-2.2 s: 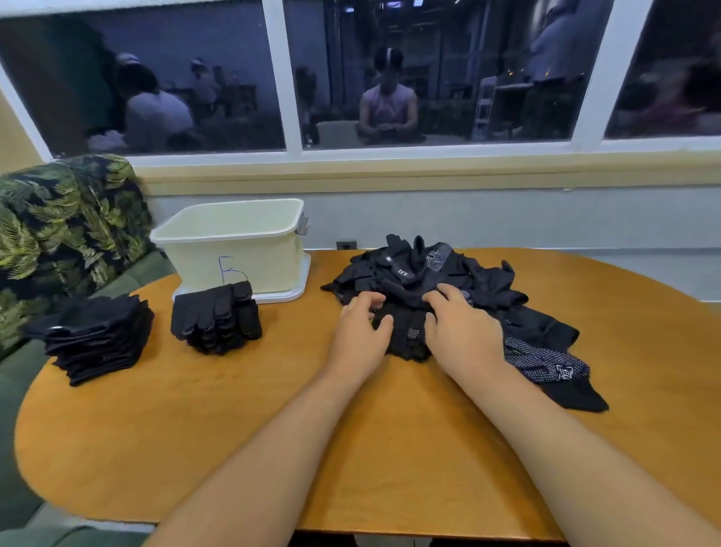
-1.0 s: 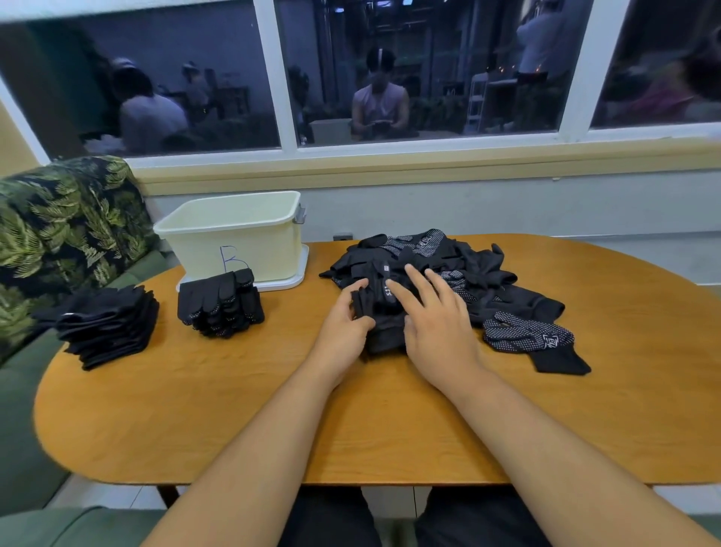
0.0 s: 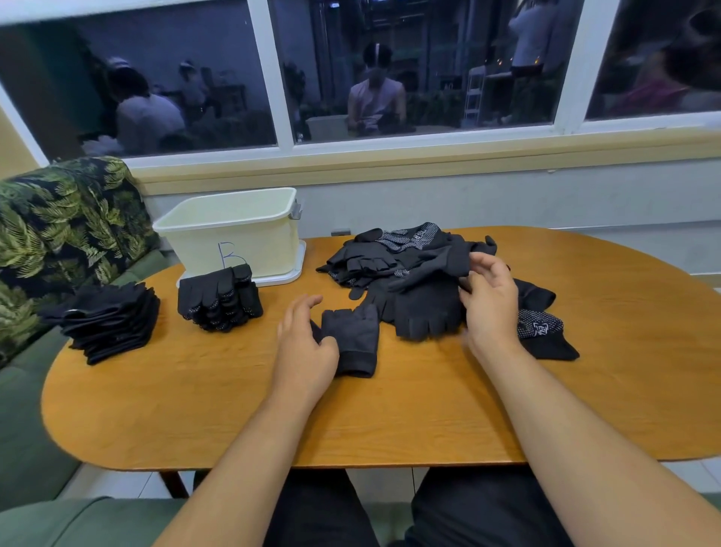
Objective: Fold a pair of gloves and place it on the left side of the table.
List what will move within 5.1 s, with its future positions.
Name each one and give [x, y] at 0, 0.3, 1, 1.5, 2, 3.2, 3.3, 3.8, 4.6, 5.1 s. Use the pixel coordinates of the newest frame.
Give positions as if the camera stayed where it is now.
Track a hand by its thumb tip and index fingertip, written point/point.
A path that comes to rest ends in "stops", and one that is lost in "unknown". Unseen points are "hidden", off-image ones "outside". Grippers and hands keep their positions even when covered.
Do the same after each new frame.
black fingerless glove: [350, 341] [353, 339] [356, 351] [338, 350] [331, 357] [331, 379] [331, 379] [331, 379] [331, 379] [317, 403]
black fingerless glove with 5.11 strap: [430, 295] [431, 301] [441, 300] [438, 301] [397, 273] [435, 268] [427, 271] [365, 263] [333, 349] [337, 353]
left hand: [324, 340]/[323, 296] [365, 352]/[367, 321] [360, 338]/[369, 326] [389, 365]/[378, 325] [387, 367]/[363, 326] [323, 312]/[303, 290] [321, 317]/[305, 297] [292, 316]/[297, 299] [307, 380]/[313, 372] [305, 335]/[307, 349]
right hand: [470, 273]/[466, 257] [463, 263]/[469, 259] [480, 271]/[482, 262] [452, 272]/[450, 256] [406, 218]/[399, 208] [448, 228]/[445, 212] [436, 232]/[430, 217] [360, 230]/[349, 222] [335, 371]/[321, 354] [329, 388]/[319, 367]

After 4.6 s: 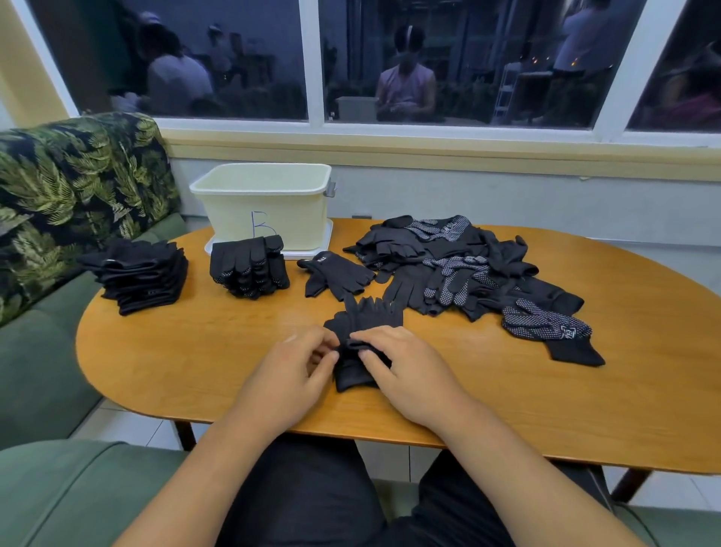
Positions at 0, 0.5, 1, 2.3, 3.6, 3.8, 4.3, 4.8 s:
black fingerless glove: [354, 372] [350, 376] [356, 375] [365, 375] [365, 379] [367, 379] [380, 362] [366, 363]
black fingerless glove with 5.11 strap: [363, 327] [365, 331] [367, 331] [360, 343] [365, 342] [366, 341] [372, 308] [358, 308]
left hand: [335, 354]/[342, 347] [335, 311]/[335, 325] [335, 312]/[341, 306] [347, 364]/[356, 345] [363, 317]/[331, 348] [363, 328]/[348, 334] [357, 303]/[339, 294] [339, 318]/[315, 281]
right hand: [364, 348]/[350, 331] [357, 364]/[347, 343] [364, 344]/[350, 350] [368, 343]/[357, 310] [370, 348]/[375, 302] [370, 348]/[376, 301] [397, 314]/[420, 264] [375, 312]/[371, 271]

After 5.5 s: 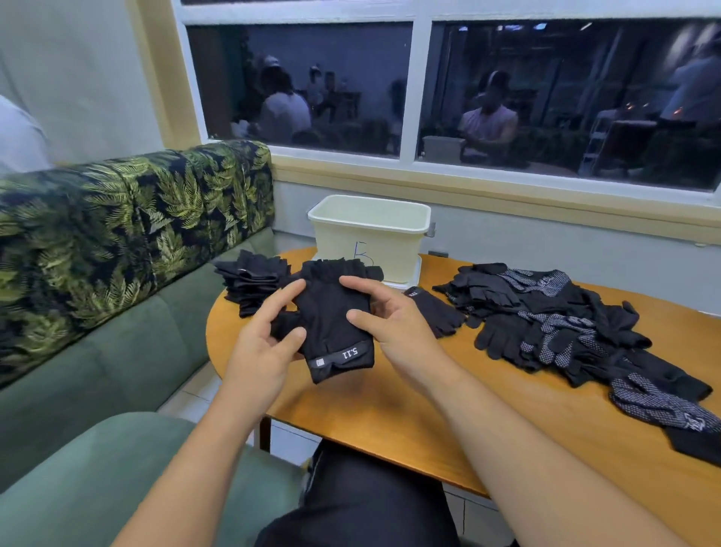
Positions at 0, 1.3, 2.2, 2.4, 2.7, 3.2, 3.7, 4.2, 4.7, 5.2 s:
black fingerless glove: [338, 368] [255, 265] hidden hidden hidden hidden hidden hidden hidden hidden
black fingerless glove with 5.11 strap: [333, 318] [258, 252] [251, 258] stops
black fingerless glove: [435, 310] [435, 310] [435, 310] [435, 310] [435, 310] [435, 310] [439, 308] [487, 358] [468, 370] [479, 377]
left hand: [301, 331]/[303, 285] [235, 255]/[241, 235] [305, 249]/[311, 241] [394, 272]/[400, 264] [494, 321]/[501, 314] [494, 333]/[502, 327] [448, 321]/[443, 322] [480, 335]/[485, 342] [436, 312]/[438, 313] [479, 361]/[483, 341]
right hand: [348, 313]/[342, 278] [258, 259]/[264, 255] [356, 236]/[348, 229] [436, 267]/[424, 258] [540, 306]/[526, 293] [560, 348]/[553, 325] [558, 354]/[547, 332] [495, 366]/[498, 332] [500, 346]/[501, 330] [484, 370]/[486, 352]

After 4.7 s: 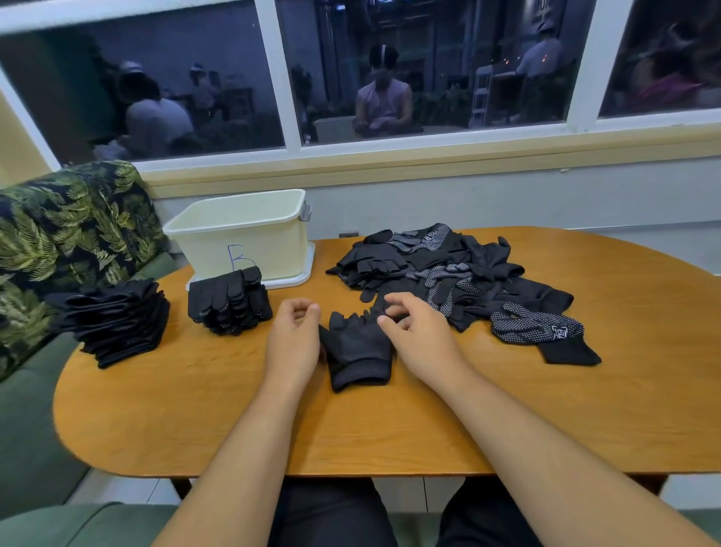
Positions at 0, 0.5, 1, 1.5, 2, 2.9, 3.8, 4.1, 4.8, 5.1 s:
black fingerless glove: [358, 350] [372, 353] [328, 354] stops
dark grey fingerless glove: hidden hidden hidden hidden hidden hidden [371, 241] [345, 214] [407, 264] [423, 291]
black glove: hidden hidden hidden hidden [378, 248] [461, 240] [464, 248] [464, 248] [464, 248] hidden
left hand: [312, 300]/[316, 300] [366, 337]/[369, 315] [361, 337]/[350, 310] [359, 337]/[349, 313] [358, 338]/[348, 313] [359, 336]/[349, 313] [360, 336]/[350, 313] [359, 335]/[349, 312] [302, 310]/[317, 297] [301, 302]/[320, 309]
right hand: [384, 315]/[383, 299] [372, 345]/[376, 324] [385, 302]/[380, 284] [372, 278]/[361, 262] [378, 237]/[382, 245] [477, 195]/[471, 187] [388, 223]/[392, 218] [372, 173]/[379, 171] [395, 224]/[395, 221] [408, 253]/[394, 251]

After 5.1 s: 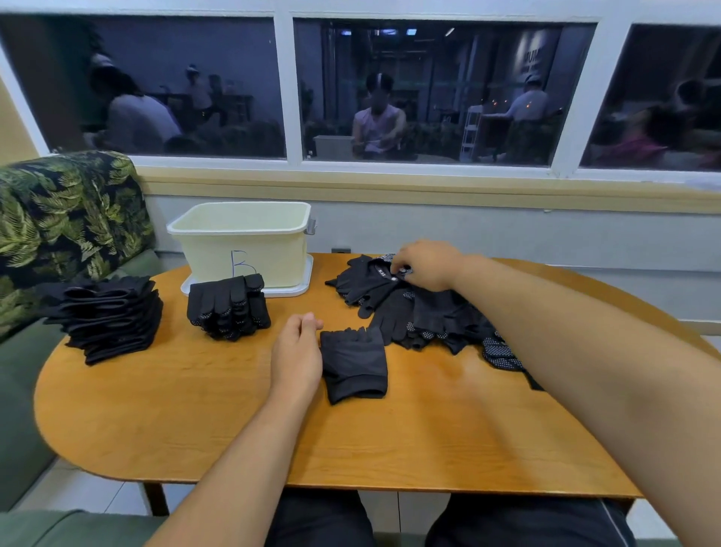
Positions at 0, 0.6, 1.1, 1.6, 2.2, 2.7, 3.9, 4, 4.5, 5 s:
black fingerless glove: [354, 363] [354, 363] [354, 363] [354, 363] [354, 363] [335, 377] [333, 404] [333, 404] [343, 403] [343, 402]
black fingerless glove with 5.11 strap: [370, 280] [359, 258] [372, 319] [351, 324] [351, 279] [336, 296] [334, 362] [334, 362] [341, 367] [341, 364]
left hand: [305, 314]/[323, 322] [311, 311]/[324, 320] [346, 312]/[301, 275] [327, 304]/[328, 302] [361, 366]/[345, 340] [332, 385]/[322, 354] [281, 366]/[300, 358] [287, 350]/[303, 352] [322, 346]/[313, 353] [313, 342]/[308, 344]
right hand: [408, 275]/[394, 272] [372, 253]/[377, 260] [349, 295]/[352, 304] [365, 310]/[345, 288] [353, 257]/[347, 242] [343, 277]/[325, 261] [355, 395]/[325, 378] [353, 397]/[326, 379] [358, 354]/[357, 337] [364, 356]/[364, 329]

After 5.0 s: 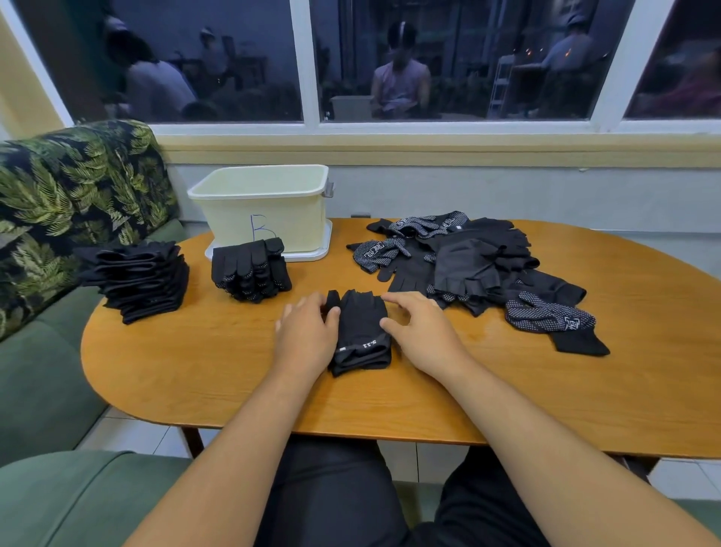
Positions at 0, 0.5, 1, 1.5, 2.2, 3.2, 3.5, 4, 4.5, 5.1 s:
black fingerless glove: [363, 361] [346, 362] [345, 365] [348, 364] [373, 367] [375, 344] [306, 343] [154, 329] [105, 228] [122, 246]
black fingerless glove with 5.11 strap: [360, 325] [351, 321] [349, 322] [353, 322] [371, 316] [374, 299] [304, 295] [149, 282] [104, 205] [123, 236]
left hand: [333, 303]/[328, 306] [323, 298]/[324, 304] [337, 302]/[305, 311] [336, 306]/[328, 312] [347, 289]/[334, 288] [359, 316]/[354, 274] [285, 312]/[271, 268] [127, 302]/[98, 260] [83, 209]/[68, 193] [100, 220]/[103, 230]
right hand: [384, 317]/[383, 291] [345, 334]/[343, 318] [341, 339]/[341, 310] [347, 334]/[348, 316] [365, 329]/[371, 272] [369, 314]/[381, 263] [297, 312]/[302, 255] [147, 310]/[147, 241] [97, 193]/[103, 182] [132, 238]/[130, 235]

